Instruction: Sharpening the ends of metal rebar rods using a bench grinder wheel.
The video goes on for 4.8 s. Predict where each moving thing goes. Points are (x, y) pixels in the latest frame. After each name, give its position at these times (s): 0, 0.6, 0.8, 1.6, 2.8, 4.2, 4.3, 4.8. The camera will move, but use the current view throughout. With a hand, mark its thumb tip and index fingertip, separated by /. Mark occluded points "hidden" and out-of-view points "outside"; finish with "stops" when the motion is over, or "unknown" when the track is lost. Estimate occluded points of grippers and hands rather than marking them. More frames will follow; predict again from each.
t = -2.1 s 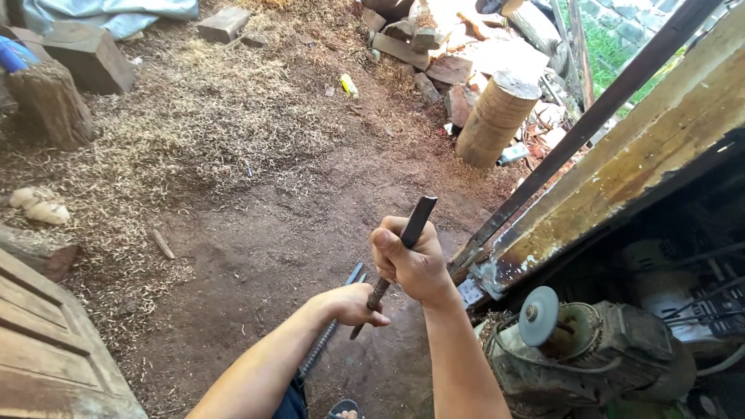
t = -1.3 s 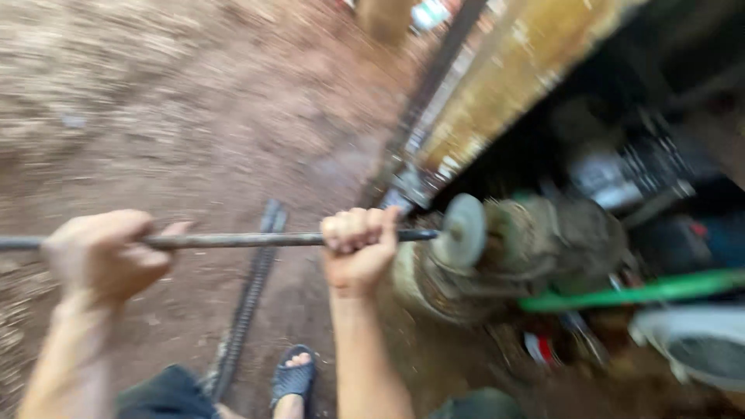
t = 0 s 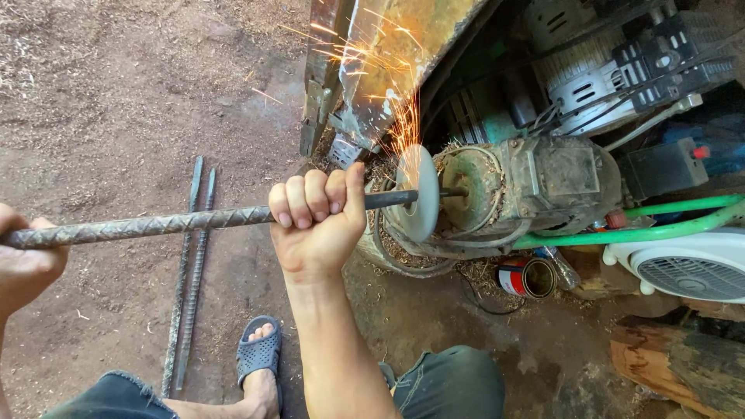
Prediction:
steel rebar rod with flattened ends: (175, 223) (173, 224) (178, 227) (163, 230) (262, 293) (214, 291) (226, 261) (254, 291)
left hand: (28, 232)/(16, 243) (15, 227)/(30, 231) unknown
right hand: (364, 163)/(336, 209) (368, 163)/(340, 208) (369, 164)/(341, 210) (359, 183)/(323, 233) outside (280, 368)/(237, 342) outside/(229, 286) unknown

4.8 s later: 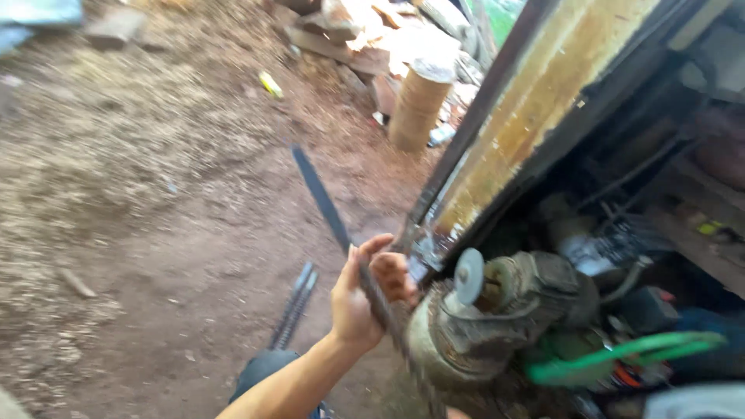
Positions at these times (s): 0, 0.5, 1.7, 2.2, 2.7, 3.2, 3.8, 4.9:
steel rebar rod with flattened ends: (380, 300) (445, 409) (468, 418) outside outside outside (463, 411) outside
left hand: (364, 251)/(398, 250) (465, 383)/(467, 409) (470, 353)/(473, 385) (473, 368)/(475, 400) (472, 380)/(474, 414) (475, 371)/(476, 403) (465, 353)/(467, 385) (467, 384)/(467, 415)

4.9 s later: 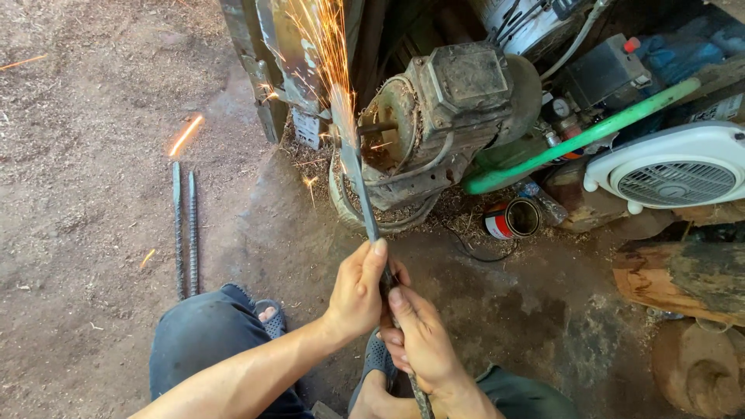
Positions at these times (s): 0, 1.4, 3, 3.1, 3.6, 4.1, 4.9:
steel rebar rod with flattened ends: (389, 285) (365, 323) (408, 325) (408, 322) (395, 289) (382, 275) (384, 282)
left hand: (379, 244)/(391, 269) (389, 354)/(398, 360) (408, 294)/(431, 299) (405, 289)/(430, 285) (374, 229)/(407, 253) (362, 213)/(384, 244) (366, 224)/(388, 258)

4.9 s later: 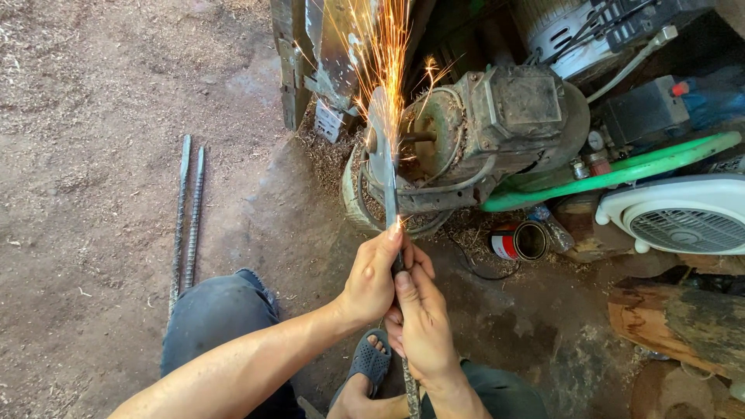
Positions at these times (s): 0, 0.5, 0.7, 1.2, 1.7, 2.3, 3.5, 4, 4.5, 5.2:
steel rebar rod with flattened ends: (399, 285) (394, 311) (380, 322) (380, 320) (384, 320) (406, 306) (402, 294) stops
left hand: (391, 226)/(406, 261) (387, 247)/(405, 282) (400, 277)/(405, 300) (400, 296)/(415, 301) (402, 298)/(420, 304) (424, 279)/(432, 283) (421, 247)/(422, 264) (421, 250)/(421, 267) (422, 257)/(425, 271) (413, 256)/(421, 269)
right hand: (405, 274)/(387, 264) (403, 302)/(387, 287) (391, 326)/(384, 296) (382, 334)/(379, 313) (386, 338)/(385, 319) (397, 309)/(395, 280) (409, 274)/(387, 274) (409, 277)/(389, 280) (412, 282)/(393, 281) (406, 283)/(386, 279)

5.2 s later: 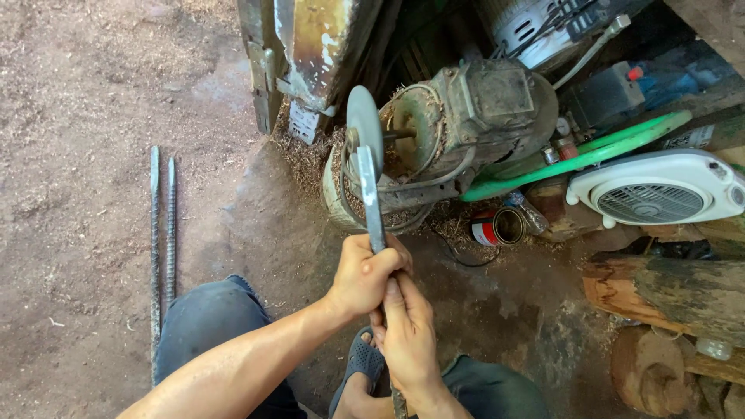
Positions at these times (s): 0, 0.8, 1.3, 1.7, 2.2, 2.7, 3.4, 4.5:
steel rebar rod with flattened ends: (384, 296) (392, 281) (395, 284) (395, 286) (397, 286) (399, 290) (396, 284) (397, 284)
left hand: (396, 253)/(404, 266) (399, 235)/(402, 251) (401, 239)/(400, 256) (404, 240)/(403, 258) (408, 240)/(408, 258) (411, 247)/(414, 263) (409, 237)/(414, 255) (409, 236)/(408, 255)
right hand: (391, 280)/(371, 278) (401, 262)/(381, 269) (404, 265)/(384, 270) (406, 267)/(385, 267) (408, 268)/(387, 272) (408, 273)/(388, 275) (403, 263)/(385, 264) (405, 262)/(385, 264)

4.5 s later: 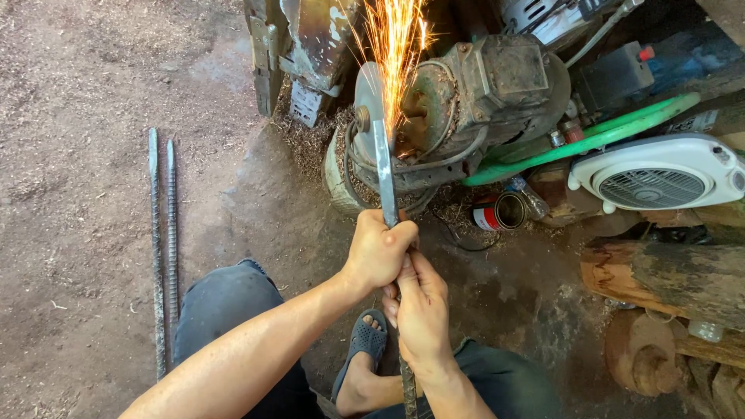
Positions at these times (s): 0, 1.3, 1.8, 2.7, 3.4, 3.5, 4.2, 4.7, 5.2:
steel rebar rod with flattened ends: (396, 275) (391, 273) (389, 273) (395, 279) (378, 306) (378, 306) (389, 302) (390, 273) (393, 275)
left hand: (407, 227)/(407, 246) (401, 227)/(403, 244) (397, 225)/(397, 244) (404, 237)/(405, 253) (385, 304)/(414, 306) (384, 305)/(414, 306) (412, 280)/(430, 290) (414, 217)/(416, 243) (412, 220)/(412, 241)
right hand: (404, 253)/(383, 256) (399, 253)/(379, 261) (398, 253)/(380, 263) (403, 262)/(384, 272) (378, 332)/(385, 297) (378, 333)/(387, 300) (395, 320)/(390, 282) (401, 248)/(378, 239) (406, 248)/(383, 234)

